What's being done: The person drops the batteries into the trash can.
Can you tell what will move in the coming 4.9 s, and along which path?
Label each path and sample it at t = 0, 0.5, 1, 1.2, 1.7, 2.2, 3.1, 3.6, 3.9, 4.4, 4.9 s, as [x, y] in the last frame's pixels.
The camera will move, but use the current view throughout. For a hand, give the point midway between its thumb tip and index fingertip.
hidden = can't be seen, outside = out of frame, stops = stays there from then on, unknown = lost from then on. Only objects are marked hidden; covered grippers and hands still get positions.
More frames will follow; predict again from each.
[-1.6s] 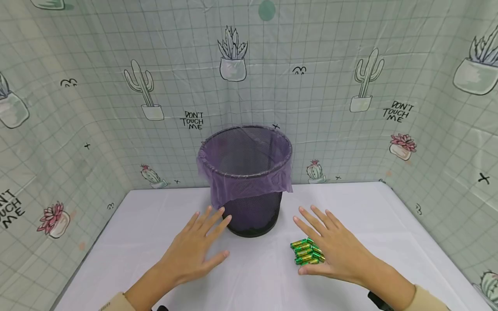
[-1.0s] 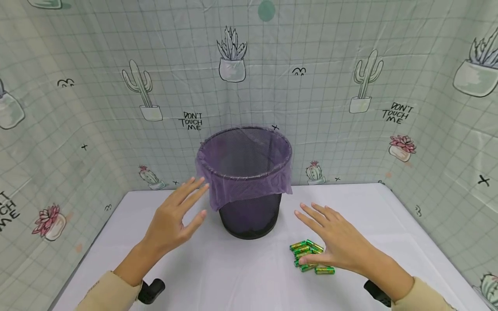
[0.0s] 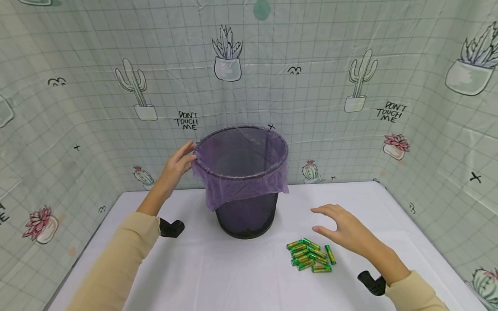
black mesh trash can with purple liner: [243, 180] [243, 180] [244, 180] [244, 181] [243, 181] [244, 182] [247, 187] stops
green and gold battery: [330, 254] [330, 254] [330, 254] [330, 254] [330, 253] [331, 253] [330, 215] [314, 182] [298, 169] [285, 177] hidden
left hand: [197, 148] [201, 149] [202, 150] [202, 150] [202, 152] [202, 152] [205, 157] stops
right hand: [313, 218] [324, 229] [334, 251] [334, 256] [334, 261] [337, 260] [337, 223] [321, 192] [307, 179] [289, 176] [299, 176]

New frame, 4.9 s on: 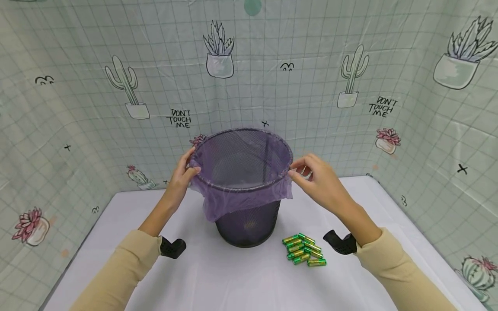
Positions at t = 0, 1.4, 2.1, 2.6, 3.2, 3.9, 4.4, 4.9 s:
green and gold battery: [307, 238] [307, 238] [306, 238] [307, 238] [309, 228] [318, 188] [292, 174] [277, 179]
right hand: [292, 172] [318, 237] [315, 240] [316, 242] [317, 233] [326, 195] [304, 180] [288, 177]

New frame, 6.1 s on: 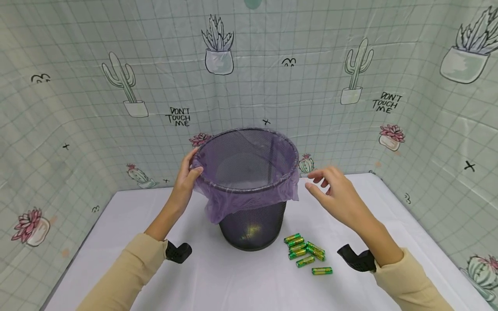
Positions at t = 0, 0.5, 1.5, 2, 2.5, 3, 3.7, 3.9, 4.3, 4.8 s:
green and gold battery: [322, 270] [322, 270] [322, 270] [322, 273] [321, 270] [318, 243] [313, 190] [307, 180] [287, 171] [279, 175]
right hand: [308, 181] [316, 214] [326, 265] [330, 270] [330, 268] [328, 242] [324, 194] [318, 184] [299, 174] [288, 170]

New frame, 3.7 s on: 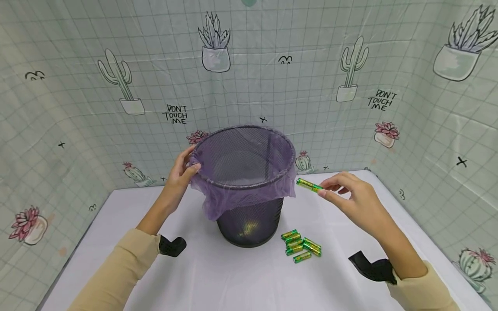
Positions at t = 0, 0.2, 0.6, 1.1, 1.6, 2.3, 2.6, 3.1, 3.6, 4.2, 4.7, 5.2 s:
green and gold battery: [309, 185] [303, 175] [283, 166] [276, 171] hidden hidden hidden hidden hidden hidden hidden hidden
green and gold battery: [313, 244] [313, 244] [313, 244] [313, 244] [313, 244] [313, 244] [313, 244] [313, 244] [311, 243] [309, 241] [307, 218] [308, 184]
right hand: [320, 190] [314, 180] [296, 171] [284, 167] [297, 169] [321, 209] [325, 222] [322, 240] [321, 246] [318, 245] [317, 222] [318, 190]

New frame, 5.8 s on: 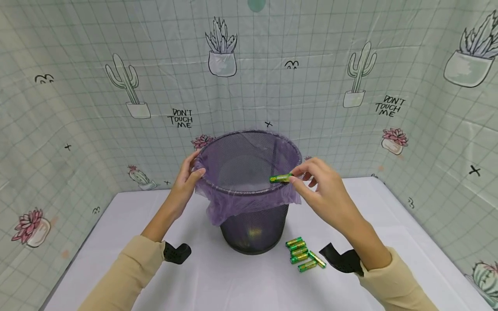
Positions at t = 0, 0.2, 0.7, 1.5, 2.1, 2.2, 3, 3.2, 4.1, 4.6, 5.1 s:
green and gold battery: [317, 259] [317, 259] [317, 259] [317, 259] [317, 259] [317, 259] [317, 259] [317, 258] [318, 260] [318, 247] [318, 214]
right hand: [294, 179] [285, 178] [279, 180] [315, 203] [325, 236] [326, 241] [324, 264] [324, 265] [326, 265] [325, 251] [326, 218]

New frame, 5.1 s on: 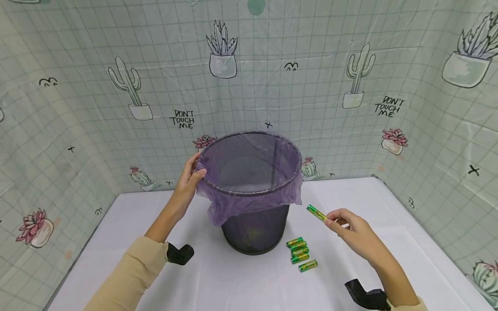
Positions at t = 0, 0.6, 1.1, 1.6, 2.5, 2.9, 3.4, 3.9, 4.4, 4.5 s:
green and gold battery: [317, 213] [304, 183] [282, 174] [281, 179] hidden hidden hidden hidden hidden hidden
right hand: [326, 218] [314, 191] [295, 179] [285, 177] [289, 179] [306, 198] [312, 235] [315, 257] [315, 262] [314, 262]

